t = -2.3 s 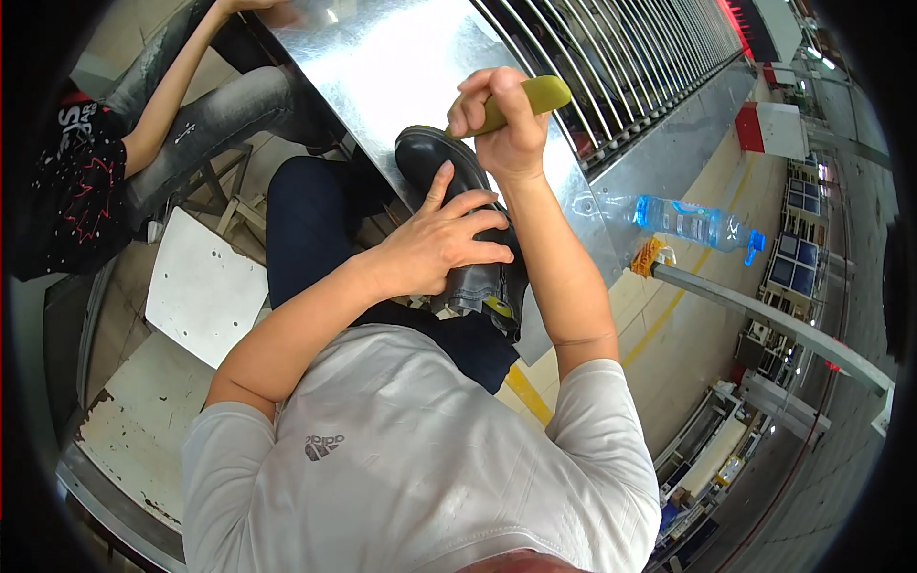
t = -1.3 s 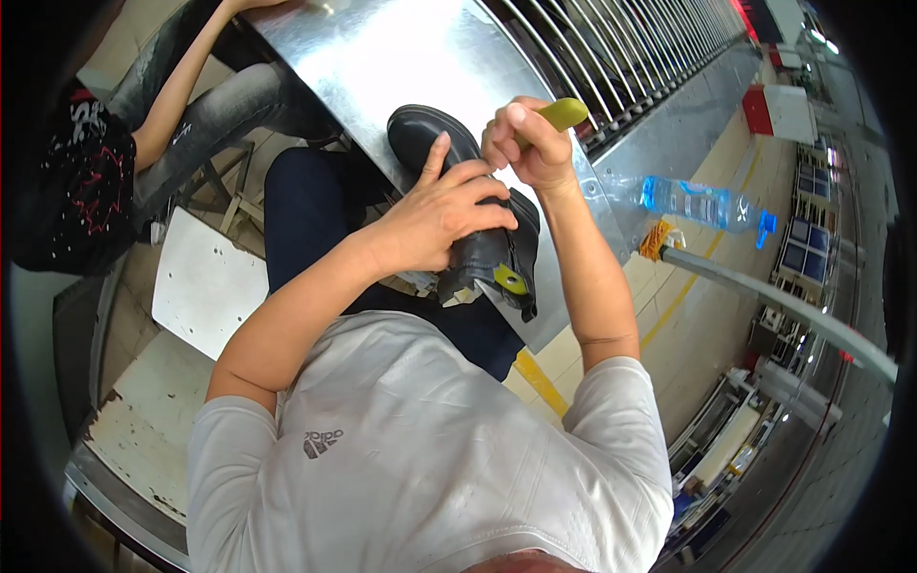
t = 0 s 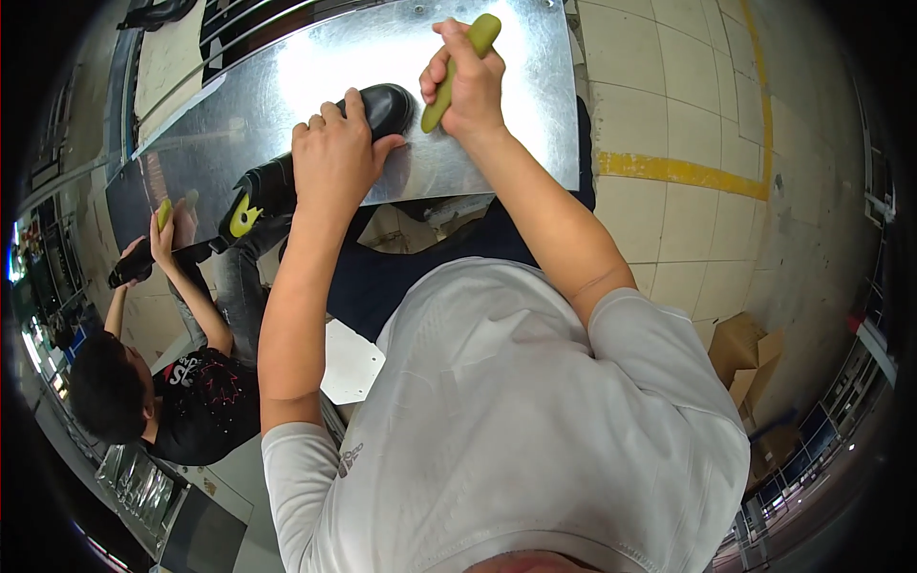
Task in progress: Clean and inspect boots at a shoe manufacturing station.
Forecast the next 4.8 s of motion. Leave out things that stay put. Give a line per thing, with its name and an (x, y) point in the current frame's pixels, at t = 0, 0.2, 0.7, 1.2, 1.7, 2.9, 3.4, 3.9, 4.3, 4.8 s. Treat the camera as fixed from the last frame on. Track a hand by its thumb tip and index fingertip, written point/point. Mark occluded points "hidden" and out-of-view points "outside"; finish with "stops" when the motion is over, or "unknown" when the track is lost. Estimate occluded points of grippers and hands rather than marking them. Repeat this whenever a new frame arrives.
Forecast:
olive-green hand tool: (458, 72) (440, 71) (411, 53) (416, 89) (413, 108) (378, 50) (376, 26) (381, 25) stops
black leather ankle boot: (318, 160) (311, 167) (303, 164) (303, 160) (304, 165) (303, 147) (285, 445) (402, 568) outside (398, 572)
left hand: (394, 144)/(346, 94) (403, 138)/(350, 88) (397, 153)/(363, 98) (391, 187)/(388, 133) (312, 147)/(240, 183) (305, 125)/(272, 133) (275, 456)/(269, 445) outside outside (397, 571)/outside
right hand: (451, 25)/(437, 31) (430, 27)/(422, 35) (387, 21)/(396, 36) (386, 54)/(395, 70) (380, 73)/(394, 88) (340, 38)/(353, 43) (340, 15)/(348, 20) (340, 15)/(351, 20) stops

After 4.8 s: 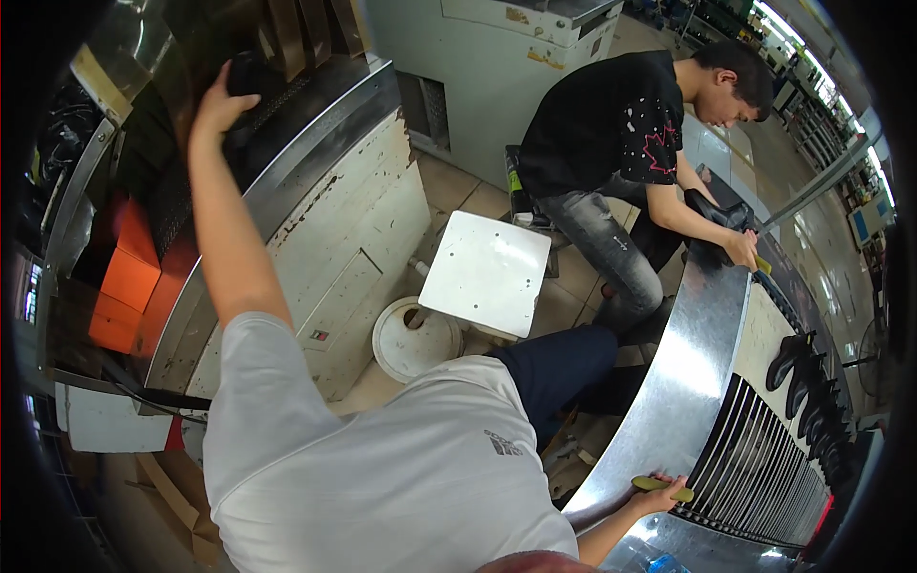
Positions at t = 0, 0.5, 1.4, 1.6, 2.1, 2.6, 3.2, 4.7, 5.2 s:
olive-green hand tool: (662, 488) (661, 500) (646, 472) (648, 467) (641, 476) (635, 487) (636, 483) (639, 556) (667, 529)
black leather ankle boot: (249, 95) (185, 100) hidden hidden hidden hidden hidden hidden hidden
black leather ankle boot: (784, 361) (784, 361) (784, 361) (784, 361) (784, 361) (784, 361) (782, 356) (648, 491) (650, 492)
left hand: (253, 98)/(233, 61) (189, 110)/(162, 112) (415, 22)/outside (597, 210)/(599, 176) (661, 379)/(669, 377) (743, 387)/(752, 364) (762, 383)/(774, 342) (634, 474)/(631, 470) (624, 478)/(623, 473)
right hand: (686, 477)/(679, 475) (685, 489)/(678, 488) (670, 477)/(666, 464) (675, 475)/(669, 458) (665, 484)/(660, 467) (653, 493)/(646, 476) (644, 478)/(648, 472) (655, 565)/(653, 556) (684, 532)/(677, 524)

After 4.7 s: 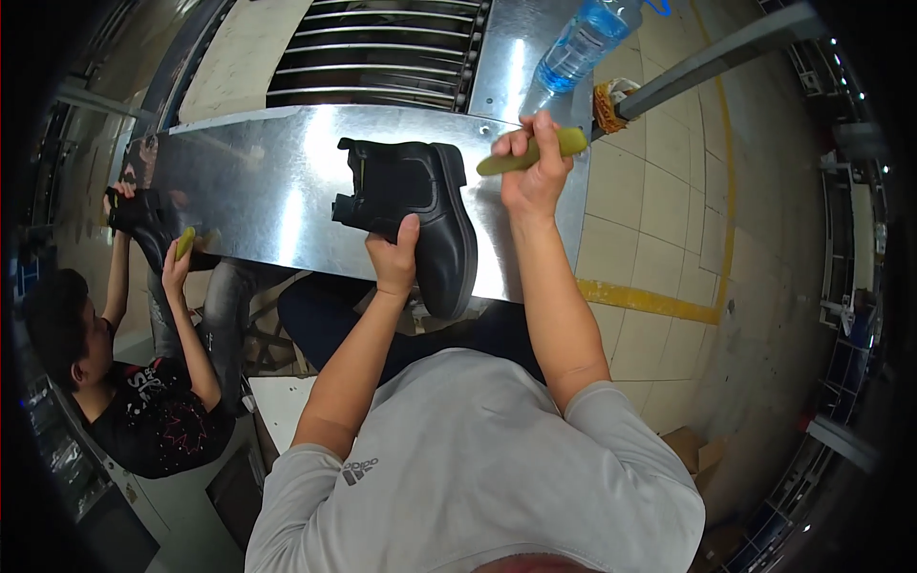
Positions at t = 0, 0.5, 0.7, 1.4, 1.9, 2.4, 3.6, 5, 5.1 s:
olive-green hand tool: (532, 152) (477, 129) (496, 168) (513, 211) (525, 258) (512, 289) (544, 185) (547, 229) (543, 233)
black leather ankle boot: (418, 212) (407, 205) (404, 209) (382, 200) (406, 214) (443, 196) (494, 222) (515, 232) (512, 234)
left hand: (411, 216)/(410, 213) (421, 228)/(418, 223) (418, 227)/(415, 224) (424, 231)/(422, 224) (427, 208)/(423, 204) (419, 168)/(409, 159) (431, 241)/(406, 202) (447, 264)/(426, 239) (445, 262)/(421, 235)
right hand: (544, 117)/(530, 123) (476, 96)/(465, 113) (506, 139)/(480, 159) (537, 187)/(505, 211) (521, 249)/(506, 255) (492, 273)/(481, 281) (564, 149)/(538, 161) (544, 213)/(522, 229) (541, 215)/(518, 232)

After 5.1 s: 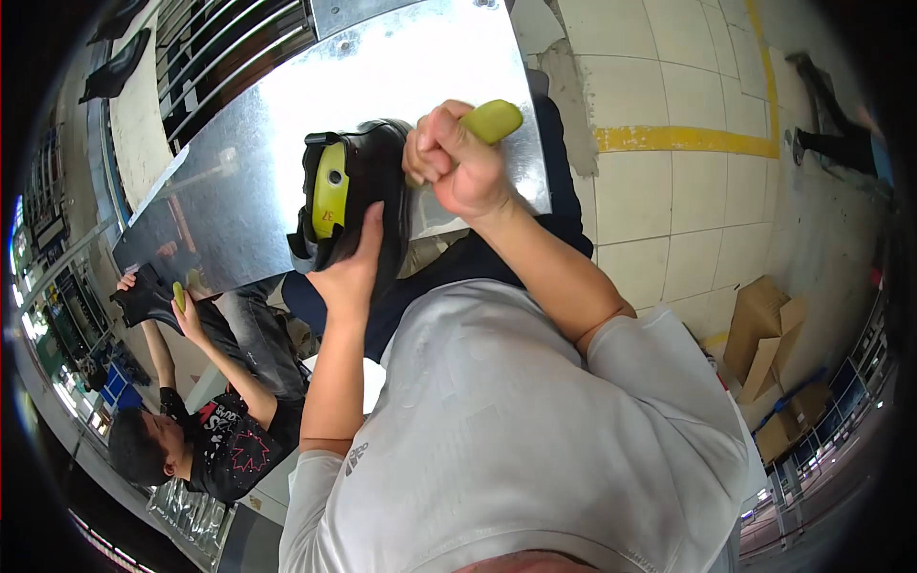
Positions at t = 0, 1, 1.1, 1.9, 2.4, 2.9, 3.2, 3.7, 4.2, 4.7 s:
olive-green hand tool: (461, 138) (358, 119) (356, 115) (365, 125) (358, 128) (349, 124) (349, 128) (322, 130) (290, 128) (225, 191)
black leather ankle boot: (357, 203) (299, 220) (299, 223) (301, 233) (309, 249) (301, 236) (305, 243) (311, 239) (330, 228) (328, 225)
left hand: (380, 205)/(342, 191) (299, 255)/(262, 222) (300, 257)/(263, 222) (298, 258)/(273, 216) (295, 264)/(284, 234) (287, 256)/(267, 222) (289, 257)/(270, 230) (298, 256)/(280, 232) (327, 247)/(305, 220) (349, 237)/(332, 217)
right hand: (443, 119)/(431, 148) (327, 80)/(338, 105) (325, 75)/(336, 100) (340, 81)/(347, 112) (324, 93)/(336, 121) (319, 92)/(330, 119) (315, 104)/(323, 126) (278, 117)/(302, 130) (247, 124)/(273, 126) (197, 203)/(218, 195)

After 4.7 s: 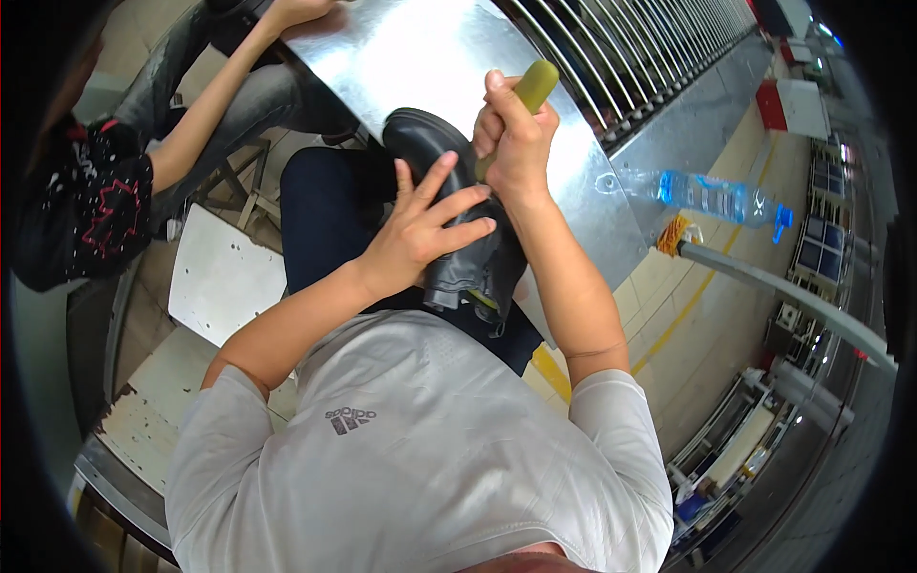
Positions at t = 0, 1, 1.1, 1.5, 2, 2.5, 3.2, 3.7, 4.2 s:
olive-green hand tool: (514, 117) (657, 81) (692, 149) (593, 236) (551, 247) (566, 161) (555, 177) (571, 178) (594, 158)
black leather ankle boot: (454, 215) (485, 169) (483, 144) (482, 156) (449, 138) (438, 139) (471, 139) (461, 160) (215, 285)
left hand: (458, 244)/(487, 229) (484, 192)/(502, 145) (494, 170)/(477, 119) (476, 261)/(474, 185) (474, 257)/(514, 195) (473, 261)/(500, 197) (471, 76)/outside (418, 179)/(422, 130) (205, 294)/(161, 255)
right hand: (500, 76)/(498, 98) (665, 36)/(643, 48) (708, 105)/(686, 112) (609, 203)/(594, 209) (579, 215)/(560, 221) (576, 132)/(558, 146) (538, 158)/(539, 151) (559, 157)/(579, 144) (581, 138)/(585, 131)

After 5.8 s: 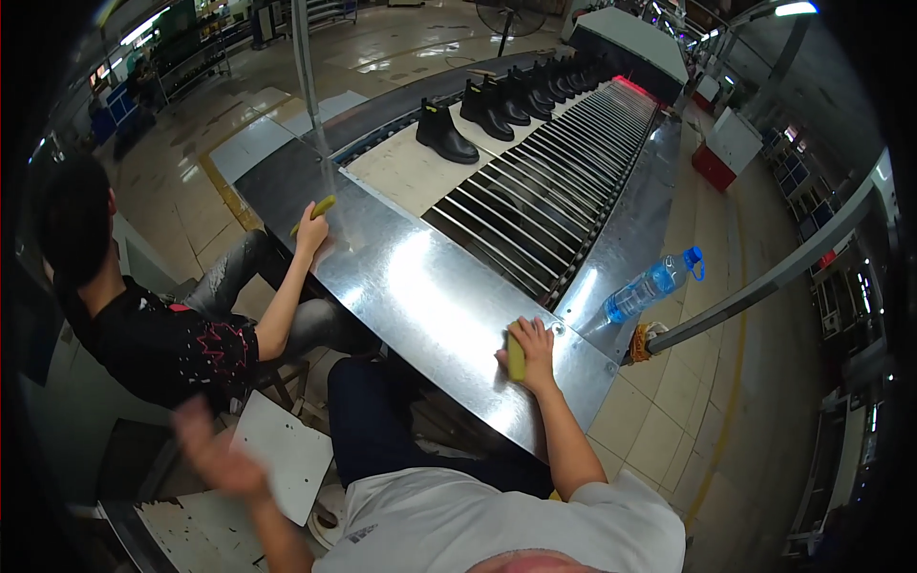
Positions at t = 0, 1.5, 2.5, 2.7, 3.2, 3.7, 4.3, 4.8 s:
olive-green hand tool: (516, 354) (477, 351) (488, 353) stops
left hand: (274, 422)/(257, 417) (462, 335)/(474, 316) (470, 339)/(480, 323) (474, 336)/(485, 315) (477, 338)/(484, 322) (479, 338)/(490, 314) (475, 331)/(484, 307) (475, 339)/(486, 315)
right hand: (515, 349)/(528, 327) (460, 371)/(472, 337) (470, 361)/(476, 336) (470, 356)/(479, 331) (468, 363)/(480, 337) (468, 367)/(491, 327) (467, 367)/(484, 335) (472, 359)/(482, 328)

